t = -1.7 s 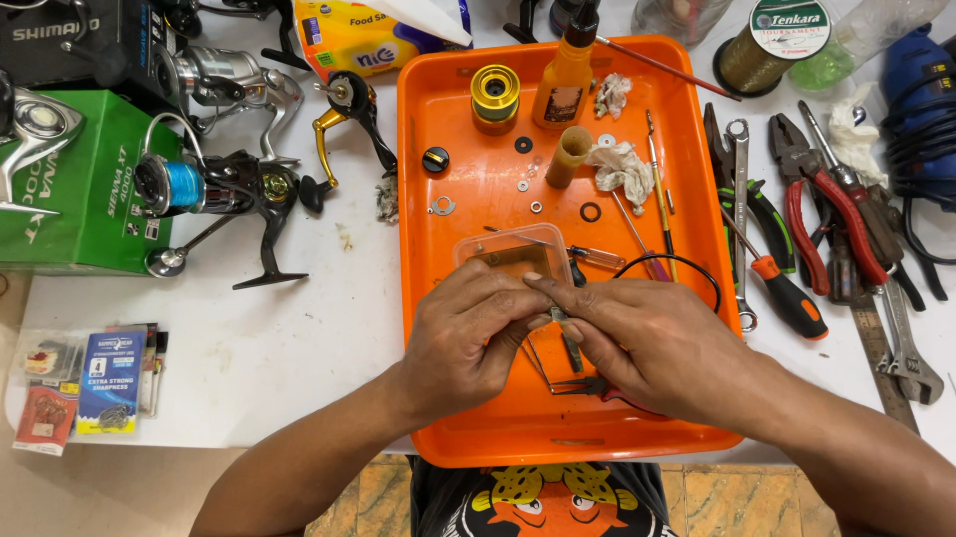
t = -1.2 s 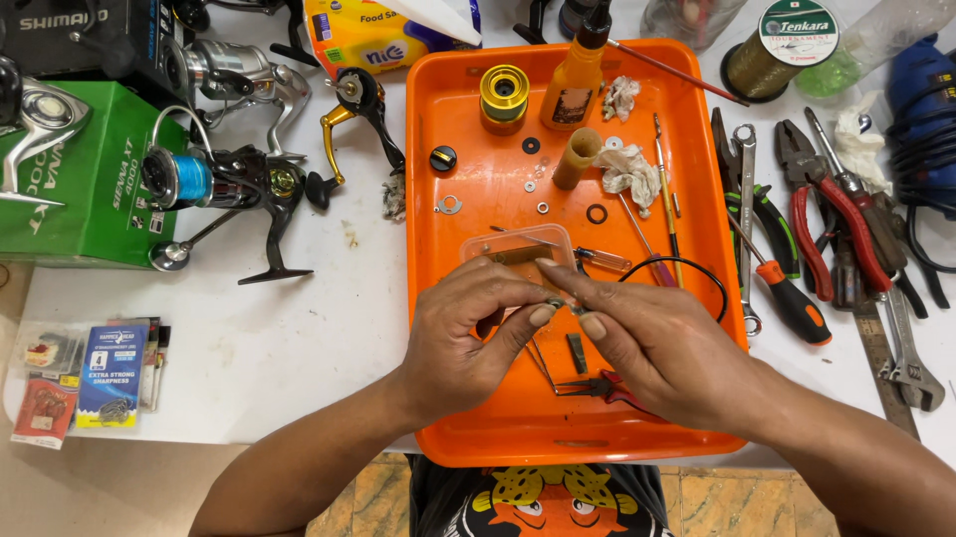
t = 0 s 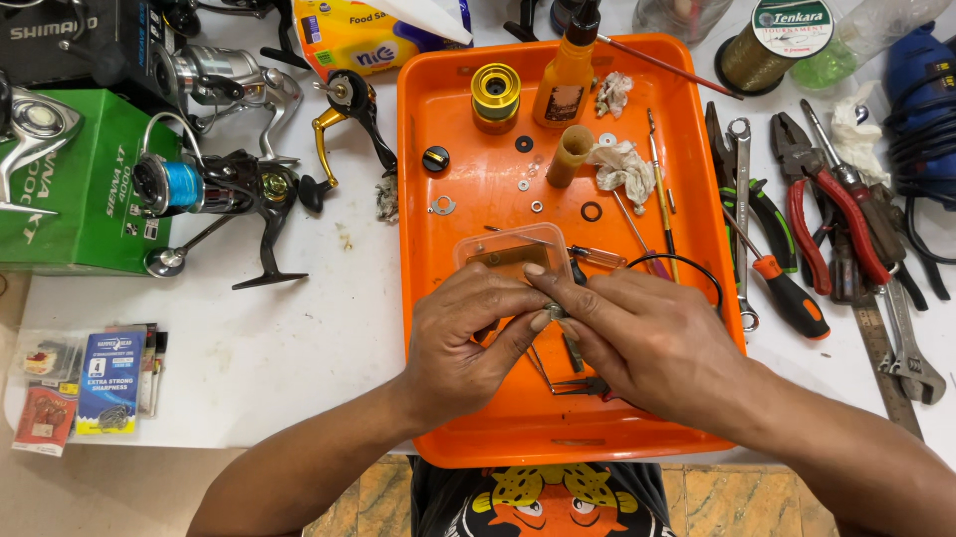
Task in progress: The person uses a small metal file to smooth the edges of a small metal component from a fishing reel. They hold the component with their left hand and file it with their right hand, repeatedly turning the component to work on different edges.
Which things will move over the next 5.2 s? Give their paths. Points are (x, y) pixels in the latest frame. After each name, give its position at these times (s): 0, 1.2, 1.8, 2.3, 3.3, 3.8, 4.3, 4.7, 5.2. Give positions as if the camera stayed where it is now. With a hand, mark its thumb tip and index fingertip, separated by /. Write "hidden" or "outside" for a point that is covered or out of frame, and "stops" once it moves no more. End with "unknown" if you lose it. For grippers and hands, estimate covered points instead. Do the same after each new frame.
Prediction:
small metal file: hidden hidden (723, 322) (730, 321) (754, 302) (620, 308) (598, 323) (575, 315) (575, 320)
left hand: (545, 312)/(550, 305) (538, 310)/(552, 307) (535, 308)/(545, 309) (535, 307)/(542, 309) (538, 313)/(543, 319) (550, 323)/(546, 320) (546, 317)/(543, 321) (552, 321)/(551, 318) (554, 326)/(553, 326)
right hand: (566, 326)/(535, 270) (575, 335)/(539, 286) (567, 331)/(540, 280) (567, 318)/(540, 270) (584, 288)/(573, 238) (572, 327)/(577, 320) (579, 332)/(596, 338) (578, 330)/(603, 344) (576, 338)/(598, 359)

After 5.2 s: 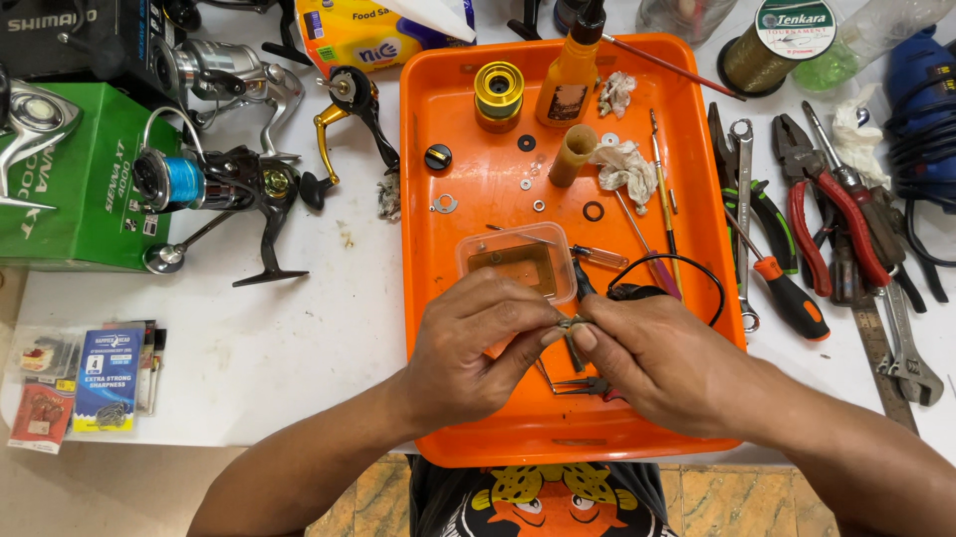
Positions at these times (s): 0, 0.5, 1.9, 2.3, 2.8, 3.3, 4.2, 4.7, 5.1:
small metal reel component: (565, 324) (568, 330) (568, 335) (569, 335) (570, 337) (573, 343) (574, 340) (570, 338) (569, 326)
small metal file: (578, 321) (578, 327) (579, 332) (579, 332) (591, 333) (590, 341) (588, 335) (630, 327) (622, 308)
left hand: (559, 326)/(558, 326) (558, 328)/(560, 327) (561, 331)/(555, 335) (557, 332)/(555, 335) (563, 343)/(568, 331) (570, 347)/(567, 340) (569, 343)/(567, 336) (562, 344)/(563, 334) (567, 334)/(561, 325)
right hand: (580, 338)/(601, 360) (578, 340)/(608, 370) (581, 344)/(608, 346) (586, 335)/(616, 341) (581, 346)/(605, 343) (589, 350)/(608, 344) (587, 350)/(619, 366) (584, 343)/(588, 324) (598, 328)/(594, 309)

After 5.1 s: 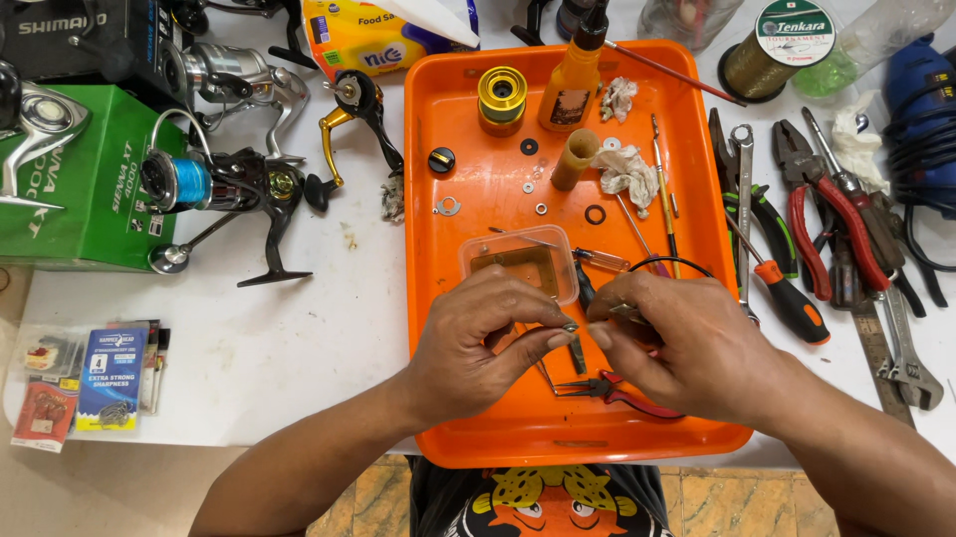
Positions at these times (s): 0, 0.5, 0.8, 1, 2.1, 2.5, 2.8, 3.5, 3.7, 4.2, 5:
small metal file: (623, 310) (582, 318) (579, 320) (581, 326) (584, 327) (585, 335) (584, 332) (580, 332) (581, 333) (580, 326) (588, 343)
left hand: (569, 336)/(563, 327) (565, 333)/(557, 325) (565, 328)/(568, 321) (568, 331)/(573, 327) (572, 339)/(571, 329) (572, 341)/(577, 340) (570, 338)/(573, 334) (566, 333)/(571, 336) (567, 335)/(571, 334) (563, 330)/(568, 333) (566, 340)/(563, 337)
right hand: (599, 331)/(595, 312) (598, 323)/(603, 330) (586, 334)/(601, 344) (586, 335)/(596, 346) (590, 340)/(607, 349) (598, 335)/(597, 369) (594, 342)/(603, 353) (588, 345)/(594, 353) (590, 341)/(597, 349) (587, 340)/(600, 344) (590, 353)/(632, 367)

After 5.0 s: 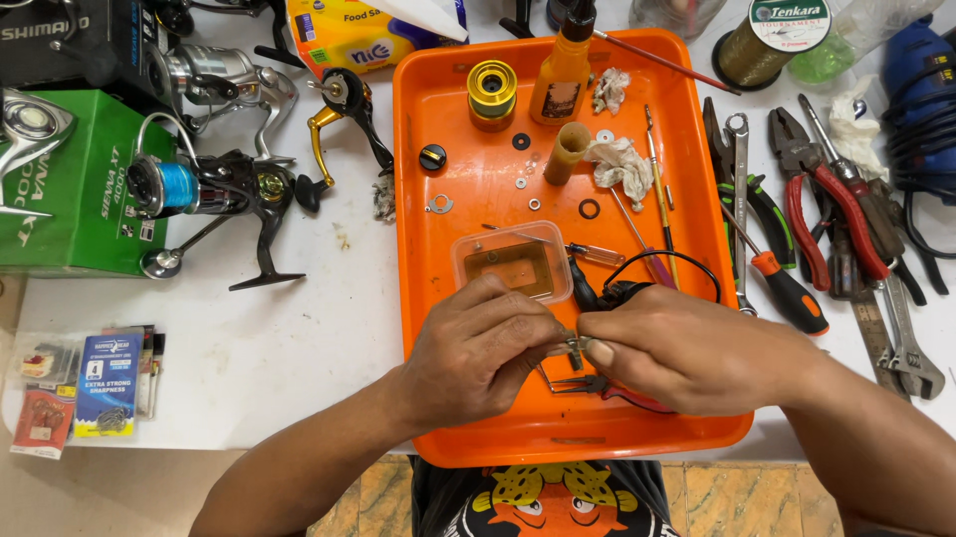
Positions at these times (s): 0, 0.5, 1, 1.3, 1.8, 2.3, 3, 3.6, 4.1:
small metal reel component: (572, 343) (564, 335) (567, 331) (570, 334) (566, 328) (569, 334) (568, 327) stops
small metal file: (584, 340) (578, 331) (578, 329) (580, 329) (578, 325) (580, 329) (579, 325) stops
right hand: (586, 351)/(629, 364) (577, 343)/(606, 347) (584, 341)/(592, 337) (590, 333)/(596, 363) (588, 334)/(577, 351) (592, 328)/(566, 364) (580, 335)/(604, 337) (581, 330)/(599, 343) (582, 323)/(580, 353)

